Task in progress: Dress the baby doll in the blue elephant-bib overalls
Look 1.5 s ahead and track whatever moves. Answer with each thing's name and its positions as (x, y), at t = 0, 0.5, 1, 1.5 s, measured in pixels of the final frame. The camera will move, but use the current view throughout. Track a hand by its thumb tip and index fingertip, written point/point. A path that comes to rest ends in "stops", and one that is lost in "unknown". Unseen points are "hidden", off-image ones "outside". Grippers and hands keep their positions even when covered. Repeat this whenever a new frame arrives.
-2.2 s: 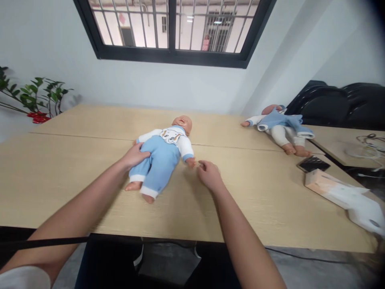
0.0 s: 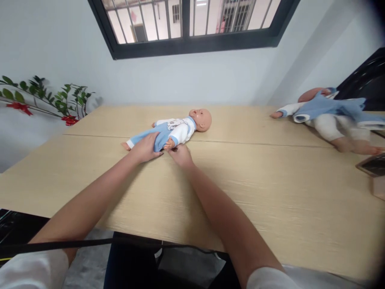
left hand: (162, 152)/(160, 133) (150, 154)/(153, 143) (153, 159)/(152, 148) (162, 158)/(157, 140)
right hand: (169, 149)/(170, 149) (185, 144)/(184, 145) (184, 142)/(183, 143) (178, 145)/(181, 146)

